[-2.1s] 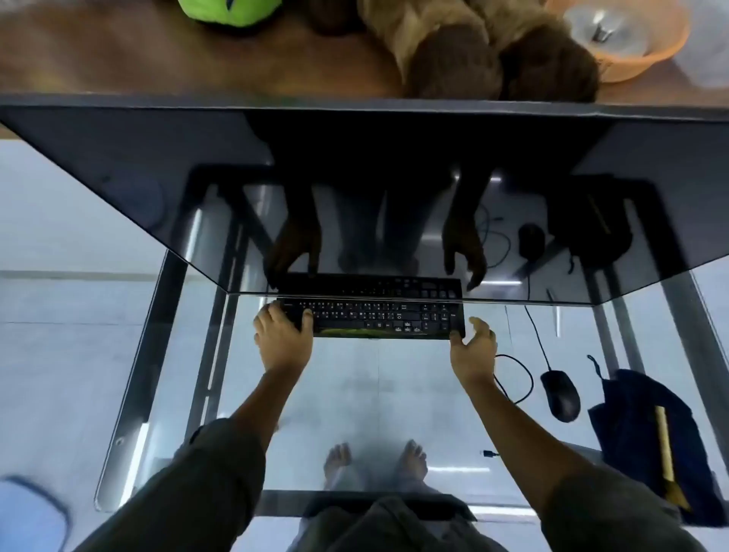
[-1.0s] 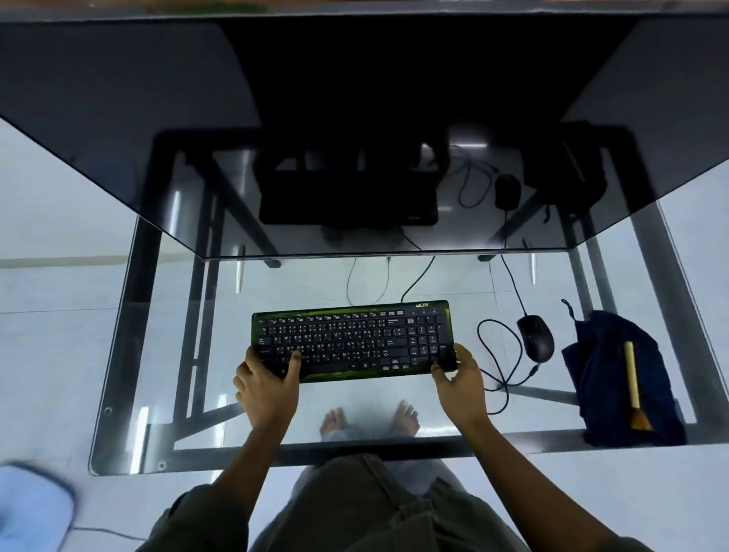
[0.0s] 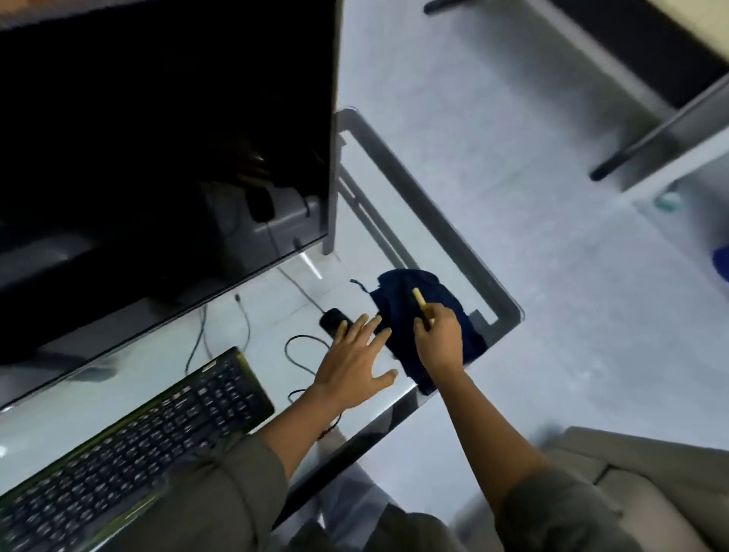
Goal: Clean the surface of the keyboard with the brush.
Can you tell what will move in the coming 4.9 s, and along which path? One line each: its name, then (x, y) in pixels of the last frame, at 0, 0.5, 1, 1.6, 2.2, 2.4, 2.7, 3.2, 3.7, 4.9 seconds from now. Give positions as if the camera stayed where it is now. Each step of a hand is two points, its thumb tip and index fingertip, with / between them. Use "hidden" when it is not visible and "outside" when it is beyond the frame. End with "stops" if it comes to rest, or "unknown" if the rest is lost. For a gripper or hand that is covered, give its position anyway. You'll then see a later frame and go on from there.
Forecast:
small brush with yellow handle: (432, 320) (430, 316) (257, 373) outside outside outside outside outside outside outside
left hand: (393, 370)/(385, 329) (399, 369)/(390, 326) (189, 438)/(158, 393) outside outside/(10, 538) stops
right hand: (418, 320)/(421, 311) (425, 319)/(425, 321) (255, 382)/(246, 380) (0, 551)/outside outside outside outside outside/(2, 514) outside outside

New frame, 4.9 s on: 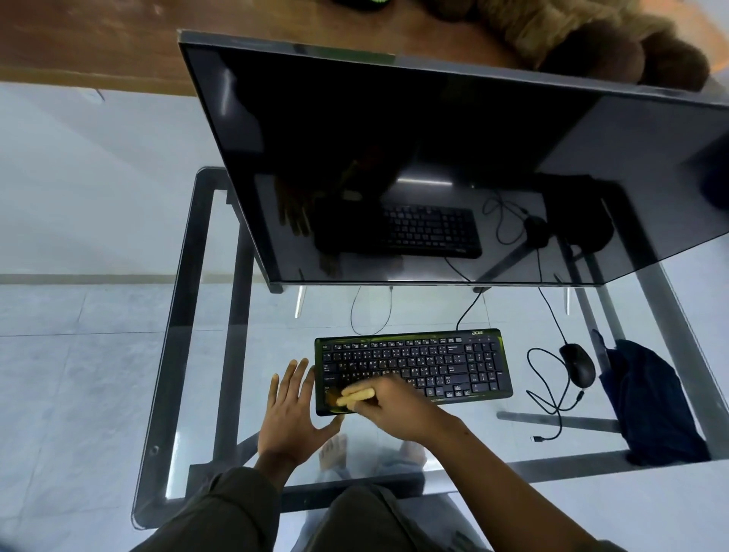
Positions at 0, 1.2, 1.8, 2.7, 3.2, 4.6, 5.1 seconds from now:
small brush with yellow handle: (350, 397) (368, 365) (364, 354) (380, 362) (391, 381) (380, 363) (391, 350)
right hand: (351, 400)/(343, 386) (366, 376)/(357, 366) (363, 363)/(358, 346) (377, 374)/(371, 362) (393, 387)/(386, 383) (383, 366)/(379, 358) (394, 347)/(400, 362)

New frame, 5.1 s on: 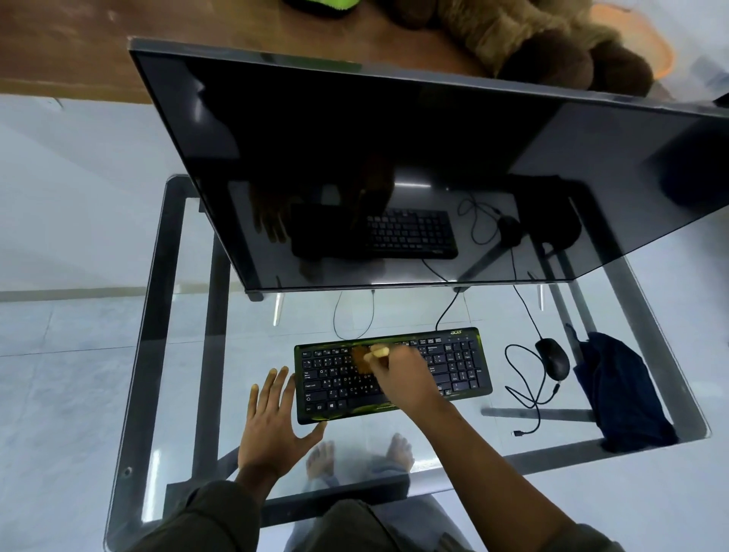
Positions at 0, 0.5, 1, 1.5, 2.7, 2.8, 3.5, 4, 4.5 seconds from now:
small brush with yellow handle: (371, 354) (394, 353) (385, 354) (396, 369) (424, 385) (416, 388) (419, 369) (409, 357) (391, 354)
right hand: (374, 351)/(381, 365) (390, 353)/(393, 364) (387, 356)/(386, 352) (395, 372)/(391, 372) (421, 392)/(431, 407) (419, 393)/(426, 406) (422, 370)/(421, 378) (404, 360)/(400, 367) (390, 353)/(390, 353)

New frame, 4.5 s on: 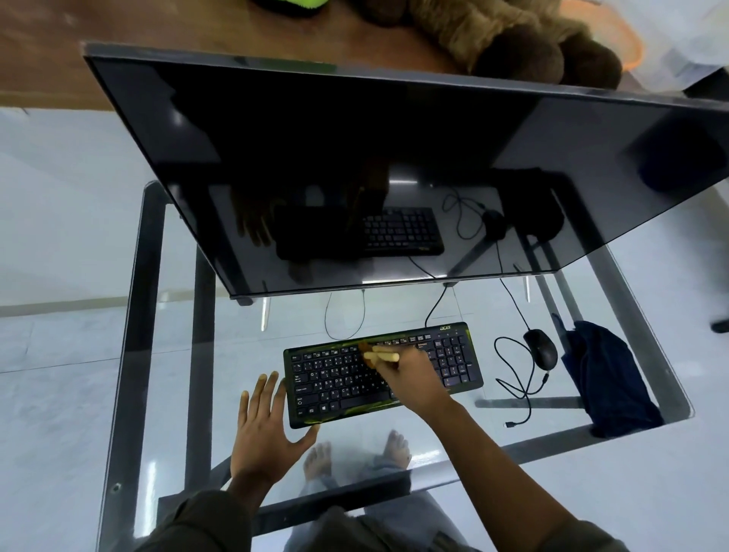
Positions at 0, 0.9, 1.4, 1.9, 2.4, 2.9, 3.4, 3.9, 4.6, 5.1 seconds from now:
small brush with yellow handle: (378, 355) (434, 345) (434, 360) (438, 370) (466, 377) (486, 368) (472, 354) (459, 343) (573, 363) (567, 389)
left hand: (318, 426)/(285, 383) (314, 428)/(283, 385) (314, 429)/(283, 385) (314, 428)/(283, 385) (314, 429)/(284, 386) (314, 429)/(284, 386) (314, 429)/(284, 385) (316, 428)/(284, 387) (487, 340)/(471, 319) (605, 354)/(590, 337)
right hand: (377, 354)/(377, 354) (429, 345)/(429, 357) (436, 364)/(431, 371) (438, 380)/(427, 384) (471, 377)/(471, 397) (485, 372)/(480, 381) (476, 357)/(462, 357) (456, 352)/(446, 353) (578, 356)/(572, 365) (570, 388)/(571, 384)

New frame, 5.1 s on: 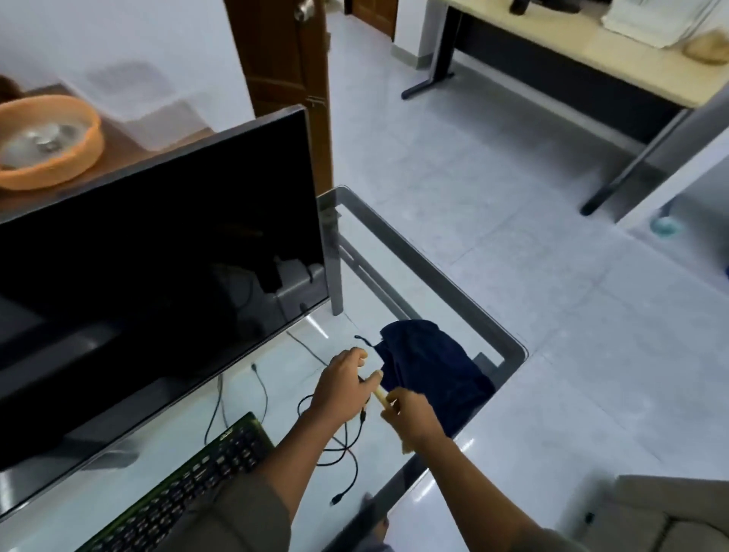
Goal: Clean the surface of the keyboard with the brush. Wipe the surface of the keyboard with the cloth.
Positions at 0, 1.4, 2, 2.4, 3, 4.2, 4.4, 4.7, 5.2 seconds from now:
black keyboard with green trim: (160, 510) (160, 510) (160, 510) (160, 510) (189, 519) (182, 523) (183, 521) (183, 521) (177, 522)
dark blue cloth: (433, 373) (394, 365) (131, 507) (130, 548) (191, 466) (171, 473) (154, 490) outside (126, 512)
left hand: (380, 370)/(368, 355) (379, 387)/(370, 358) (86, 509)/(110, 505) outside outside outside stops
right hand: (385, 413)/(387, 405) (394, 374)/(388, 369) (105, 531)/(123, 462) (121, 538)/(104, 501) (175, 493)/(165, 476) (162, 498)/(147, 497) (138, 520)/(121, 520) outside (118, 536)/(101, 537)

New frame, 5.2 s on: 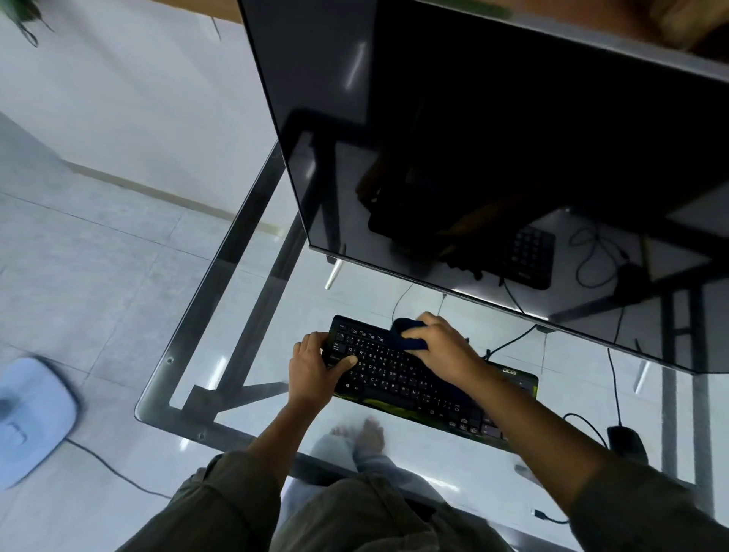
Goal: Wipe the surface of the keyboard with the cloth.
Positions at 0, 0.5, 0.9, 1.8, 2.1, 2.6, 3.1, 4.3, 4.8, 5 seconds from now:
dark blue cloth: (417, 341) (347, 316) (445, 348) (475, 363) (506, 375) (441, 356) (536, 403) (531, 456) (539, 407) (504, 382)
left hand: (353, 357)/(330, 342) (353, 358)/(330, 343) (353, 357)/(330, 341) (352, 359)/(332, 347) (353, 360)/(333, 348) (355, 360)/(328, 330) (450, 393)/(448, 343) stops
right hand: (408, 352)/(398, 340) (338, 330)/(331, 315) (429, 356)/(426, 339) (474, 369)/(465, 348) (504, 386)/(495, 362) (442, 372)/(435, 343) (534, 401)/(536, 378) (522, 447)/(529, 426) (535, 397)/(538, 381) (497, 388)/(494, 364)

